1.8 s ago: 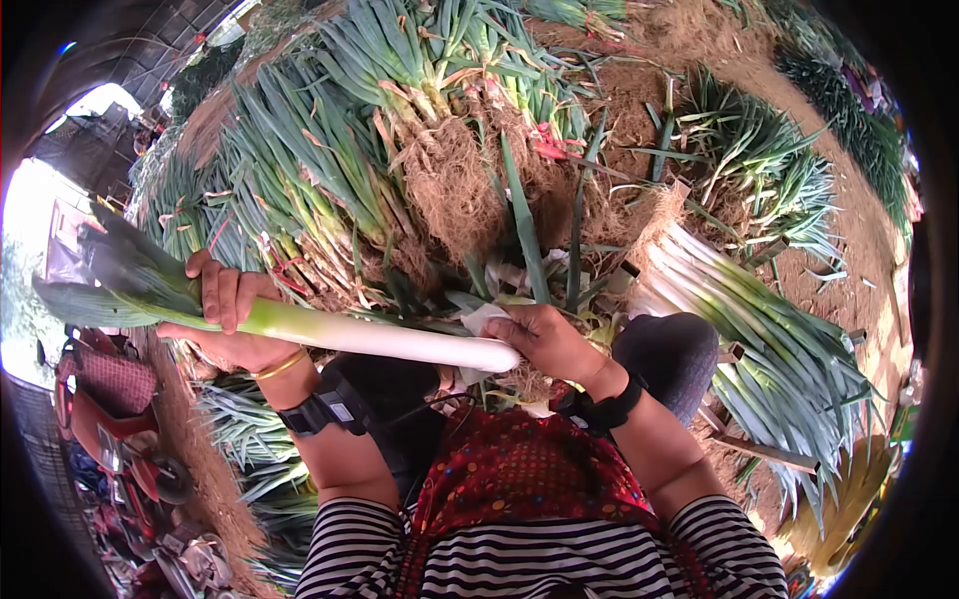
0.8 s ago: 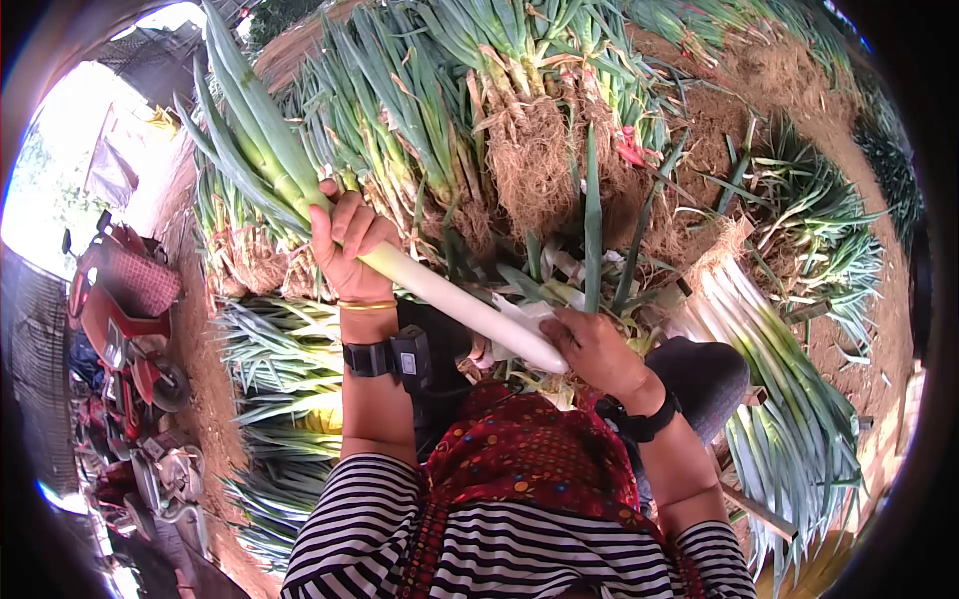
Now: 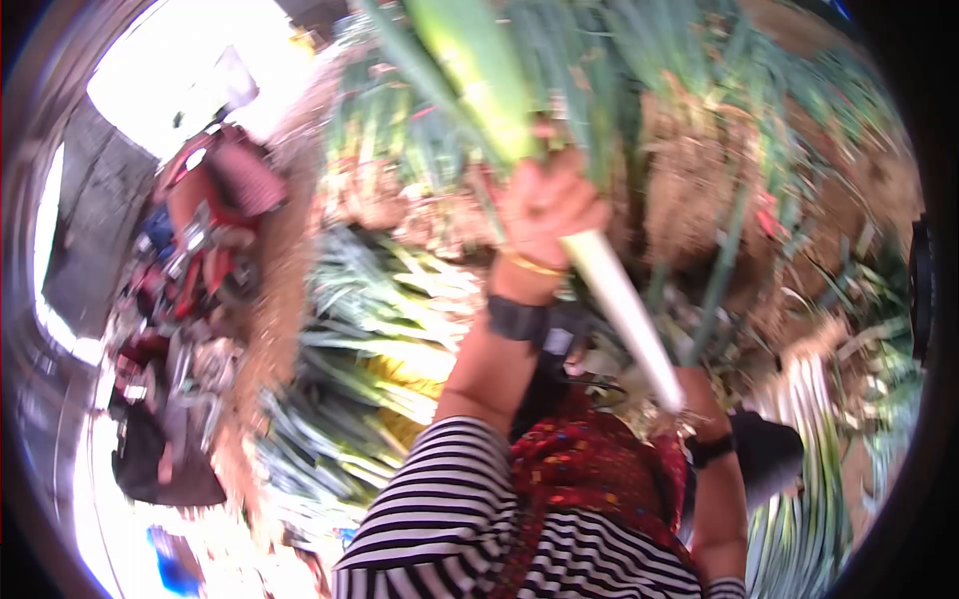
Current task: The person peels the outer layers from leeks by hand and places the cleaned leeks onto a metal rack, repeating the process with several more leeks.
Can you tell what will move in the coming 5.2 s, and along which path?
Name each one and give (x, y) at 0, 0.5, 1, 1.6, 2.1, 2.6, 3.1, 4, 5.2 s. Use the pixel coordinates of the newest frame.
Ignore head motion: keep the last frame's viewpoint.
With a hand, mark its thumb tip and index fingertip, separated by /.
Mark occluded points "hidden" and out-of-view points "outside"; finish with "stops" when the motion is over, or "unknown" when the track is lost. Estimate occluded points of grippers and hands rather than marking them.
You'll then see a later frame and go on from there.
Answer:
leek with long white stalk: (551, 195) (331, 298) (294, 458) hidden hidden hidden hidden hidden hidden
left hand: (511, 161)/(535, 127) (331, 268)/(336, 249) (310, 454)/(285, 460) (427, 503)/(431, 493) (391, 507)/(388, 500) (384, 507)/(378, 503) (407, 487)/(400, 486) (433, 442)/(427, 448) (417, 404)/(415, 417)
right hand: (654, 401)/(655, 382) (671, 387)/(673, 392) (664, 388)/(668, 388) (663, 393)/(667, 390) (679, 386)/(680, 384) (679, 388)/(676, 384) (679, 390)/(680, 387) (674, 389)/(678, 387) (670, 392)/(673, 390)

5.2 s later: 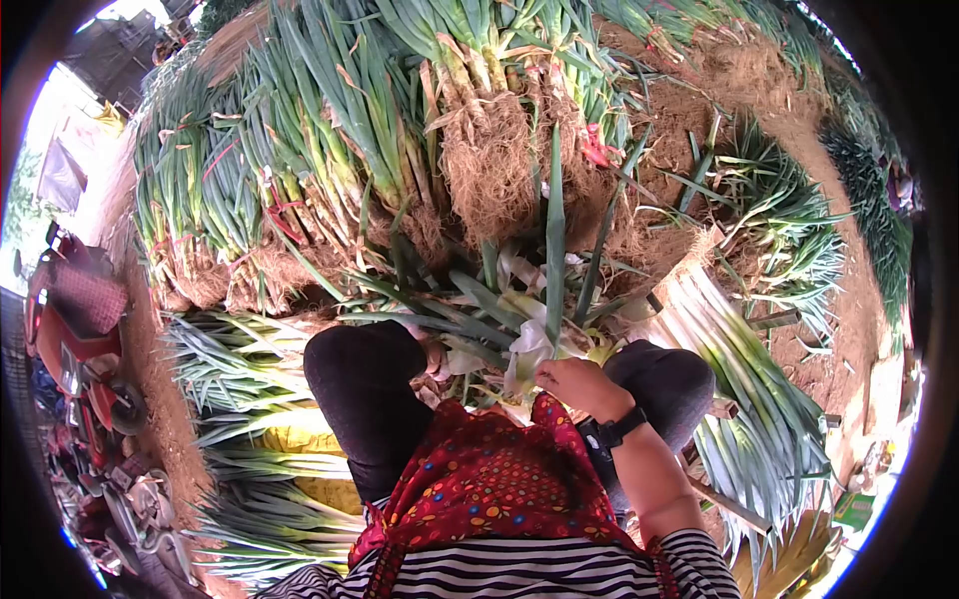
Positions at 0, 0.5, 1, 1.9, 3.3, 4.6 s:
thick leek with blotched leaf: hidden hidden (468, 42) (451, 23) hidden (430, 275)
left hand: (312, 480)/(317, 492) (303, 186)/(304, 181) (433, 174)/(434, 179) (414, 155)/(418, 156) (434, 182)/(427, 175) (458, 268)/(418, 220)
right hand: (538, 382)/(543, 375) (560, 321)/(563, 313) (539, 116)/(540, 122) (452, 47)/(455, 54) unknown

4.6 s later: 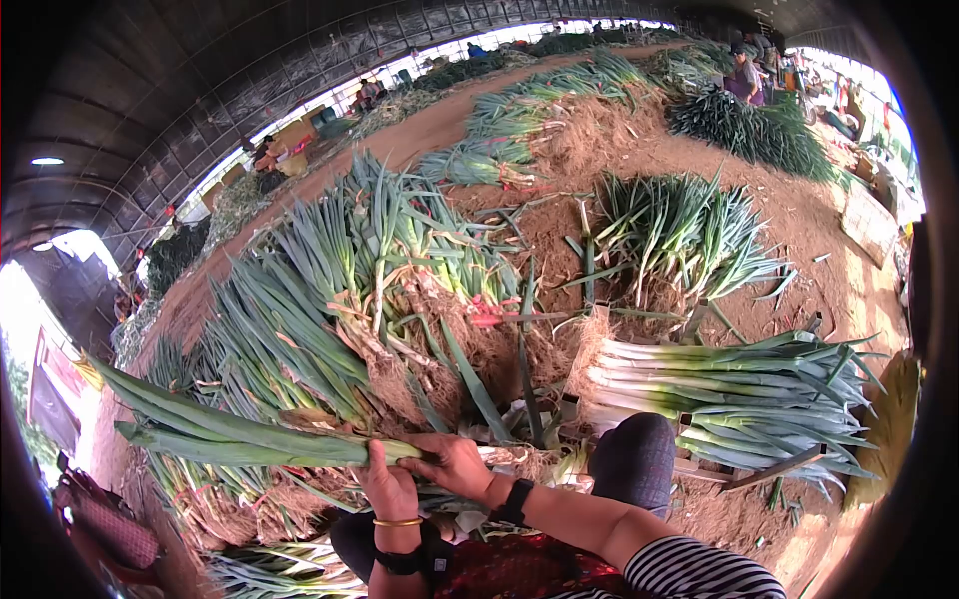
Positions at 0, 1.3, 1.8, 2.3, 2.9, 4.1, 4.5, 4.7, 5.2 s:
thick leek with blotched leaf: (360, 451) (294, 482) (298, 491) (314, 478) (365, 472) (263, 501) (308, 482) (319, 480) (349, 484)
dirty outer leek sheath: hidden (468, 499) (474, 520) hidden hidden hidden hidden hidden hidden
long green leek leaf: hidden hidden hidden hidden (341, 398) (483, 450) hidden hidden hidden
pale green leek sheath: hidden hidden hidden hidden hidden hidden hidden (379, 471) (480, 438)
left hand: (375, 443)/(350, 426) (295, 466)/(282, 464) (275, 469)/(275, 475) (301, 459)/(293, 454) (346, 465)/(348, 441) (227, 489)/(237, 463) (262, 479)/(284, 442) (263, 483)/(284, 438) (344, 471)/(379, 476)
right hand: (406, 461)/(406, 438) (493, 500)/(501, 486) (520, 524)/(524, 509) (425, 489)/(416, 444) (380, 459)/(384, 462) (476, 455)/(471, 421) (382, 485)/(380, 473) (397, 475)/(400, 481) (492, 415)/(482, 428)

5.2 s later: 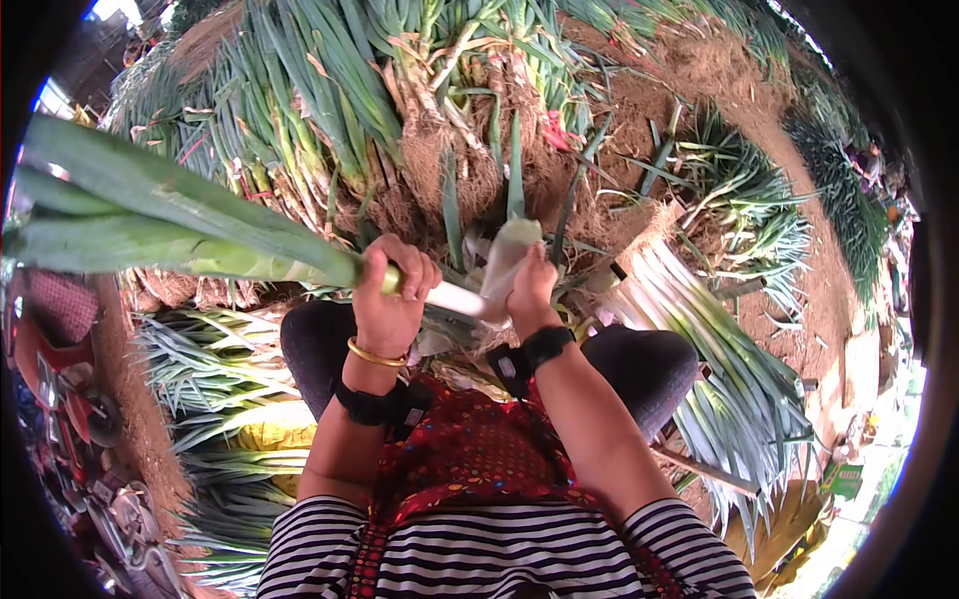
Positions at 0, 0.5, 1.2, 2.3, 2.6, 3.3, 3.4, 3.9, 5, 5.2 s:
thick leek with blotched leaf: (360, 273) (411, 332) (226, 334) (195, 556) (290, 574) (296, 570) (296, 570) hidden (322, 569) (322, 562)
pale green leek sheath: (506, 262) (530, 294) (501, 302) hidden hidden hidden hidden hidden hidden hidden
left hand: (359, 249)/(407, 271) (412, 320)/(443, 332) (181, 316)/(240, 332) (185, 536)/(191, 545) (296, 572)/(300, 576) (348, 579)/(342, 585) (348, 565)/(346, 570) (238, 431)/(221, 422) (346, 558)/(346, 564) (344, 555)/(340, 557)
right hand: (535, 244)/(514, 251) (541, 296)/(544, 303) (486, 298)/(490, 258) (542, 240)/(537, 232) (508, 266)/(503, 246) (494, 269)/(492, 257) (495, 271)/(495, 260) (504, 273)/(508, 266) (454, 249)/(459, 231) (424, 272)/(430, 251)

